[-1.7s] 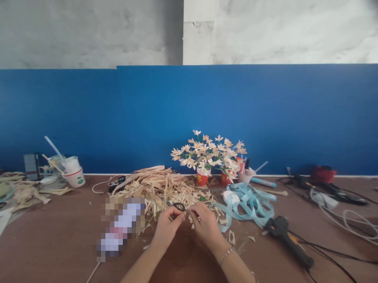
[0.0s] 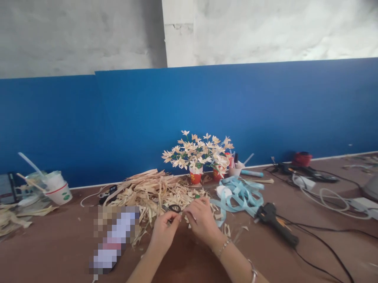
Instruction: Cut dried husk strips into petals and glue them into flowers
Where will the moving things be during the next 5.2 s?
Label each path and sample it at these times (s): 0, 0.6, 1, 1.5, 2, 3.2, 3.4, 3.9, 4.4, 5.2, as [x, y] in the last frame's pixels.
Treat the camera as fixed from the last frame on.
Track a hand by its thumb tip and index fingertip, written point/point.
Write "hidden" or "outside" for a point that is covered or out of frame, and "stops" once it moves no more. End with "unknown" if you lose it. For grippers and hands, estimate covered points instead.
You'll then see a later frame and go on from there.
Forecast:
small dried husk strip: [181, 212] [179, 211] [181, 216] [182, 216] [181, 216] [181, 216] [182, 215] [184, 217] [187, 218] [171, 206]
left hand: [180, 216]/[182, 222] [176, 210]/[179, 214] [184, 217]/[185, 221] [185, 217]/[183, 223] [187, 218]/[185, 226] [186, 217]/[186, 222] [186, 217]/[187, 222] [188, 219]/[188, 224] [188, 219]/[187, 218] [170, 205]/[170, 206]

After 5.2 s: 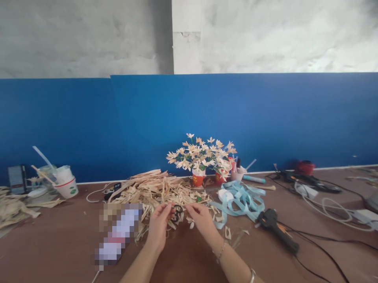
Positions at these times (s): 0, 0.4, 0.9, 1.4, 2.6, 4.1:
black-handled scissors: [177, 211] [170, 216] [184, 208] [181, 213] stops
small dried husk strip: [173, 206] [169, 204] [171, 206] [173, 214] [176, 215] [176, 216]
left hand: [172, 205]/[172, 205] [169, 204]/[167, 201] [169, 205]/[168, 203] [175, 211]/[173, 208] [175, 212]/[173, 210] [177, 214]/[175, 214]
right hand: [185, 206]/[184, 214] [172, 214]/[169, 211] [193, 216]/[188, 210] [194, 230]/[184, 215] [196, 232]/[186, 220] [195, 233]/[184, 219]

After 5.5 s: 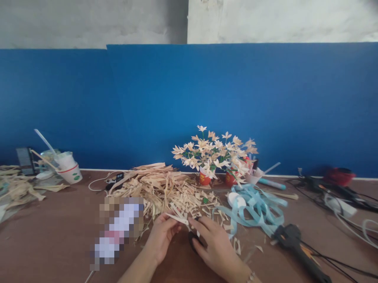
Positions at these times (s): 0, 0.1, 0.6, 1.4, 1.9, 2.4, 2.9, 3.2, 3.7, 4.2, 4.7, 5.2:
black-handled scissors: [188, 225] [188, 225] [188, 225] [195, 222] [195, 222] [196, 222] [198, 222] [211, 212] [204, 219] [201, 221] [204, 216] [205, 216]
small dried husk strip: [179, 219] [179, 219] [179, 220] [189, 225] [192, 226] [192, 227] [193, 228] [193, 227] [195, 228] [193, 224] [196, 229] [197, 231]
left hand: [181, 218]/[179, 213] [181, 217]/[179, 213] [180, 218]/[177, 214] [188, 222]/[186, 221] [192, 226]/[187, 224] [193, 227]/[188, 225] [194, 230]/[189, 227] [193, 229]/[188, 225] [197, 232]/[193, 225] [193, 225]/[191, 227] [192, 231]/[195, 233] [198, 232]/[195, 238]
right hand: [199, 238]/[188, 221] [199, 238]/[188, 221] [198, 238]/[187, 222] [195, 230]/[193, 215] [198, 231]/[194, 217] [199, 233]/[192, 217] [202, 230]/[196, 215] [209, 217]/[209, 205] [196, 223]/[200, 211] [190, 231]/[196, 215] [194, 225]/[200, 211] [196, 226]/[200, 211]

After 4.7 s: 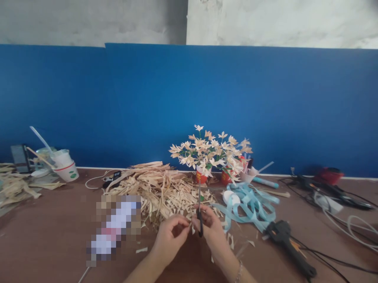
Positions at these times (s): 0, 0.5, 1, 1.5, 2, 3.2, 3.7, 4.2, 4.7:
black-handled scissors: [200, 213] [201, 213] [191, 230] [189, 226] [189, 227] [188, 228] [202, 217] [198, 222] [197, 222]
small dried husk strip: [192, 226] [193, 227] [182, 217] [182, 220] [182, 221] [182, 220] [188, 224] [190, 227] [191, 229]
left hand: [188, 227]/[190, 229] [194, 228]/[191, 234] [182, 215]/[181, 219] [183, 220]/[182, 220] [183, 220]/[181, 220] [181, 220]/[181, 222] [187, 224]/[184, 227] [191, 230]/[187, 233] [192, 228]/[187, 233]
right hand: [190, 222]/[196, 208] [191, 223]/[196, 209] [187, 237]/[187, 221] [188, 241]/[186, 228] [186, 241]/[186, 231] [188, 238]/[184, 224] [192, 221]/[196, 211] [189, 227]/[192, 216] [192, 228]/[192, 217]

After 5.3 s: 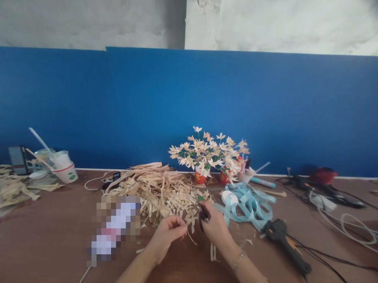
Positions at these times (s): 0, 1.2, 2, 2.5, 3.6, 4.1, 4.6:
black-handled scissors: [203, 211] [177, 203] [179, 199] stops
small dried husk strip: [189, 232] [176, 214] [184, 216] [189, 208] [198, 218] stops
left hand: [189, 229]/[185, 231] [179, 214]/[176, 218] [186, 218]/[186, 220] [189, 212]/[187, 206] [203, 220]/[199, 226] [202, 216]/[200, 224] [202, 216]/[200, 224]
right hand: [202, 216]/[198, 205] [185, 209]/[177, 205] [186, 219]/[183, 225] [192, 207]/[189, 211] [199, 213]/[201, 222] [199, 213]/[198, 216] [198, 212]/[197, 210]

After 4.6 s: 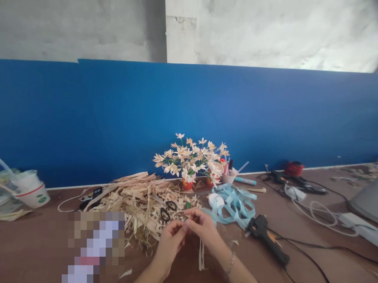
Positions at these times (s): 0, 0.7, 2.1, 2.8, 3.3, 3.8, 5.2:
black hot glue gun: [264, 233] [264, 233] [205, 233] [202, 234] [202, 235] [202, 235] [243, 224]
right hand: [185, 220]/[185, 217] [208, 215]/[206, 210] [203, 236]/[203, 237] [202, 238]/[204, 239] [202, 237]/[204, 239] [201, 237]/[205, 240] [249, 237]/[247, 228]

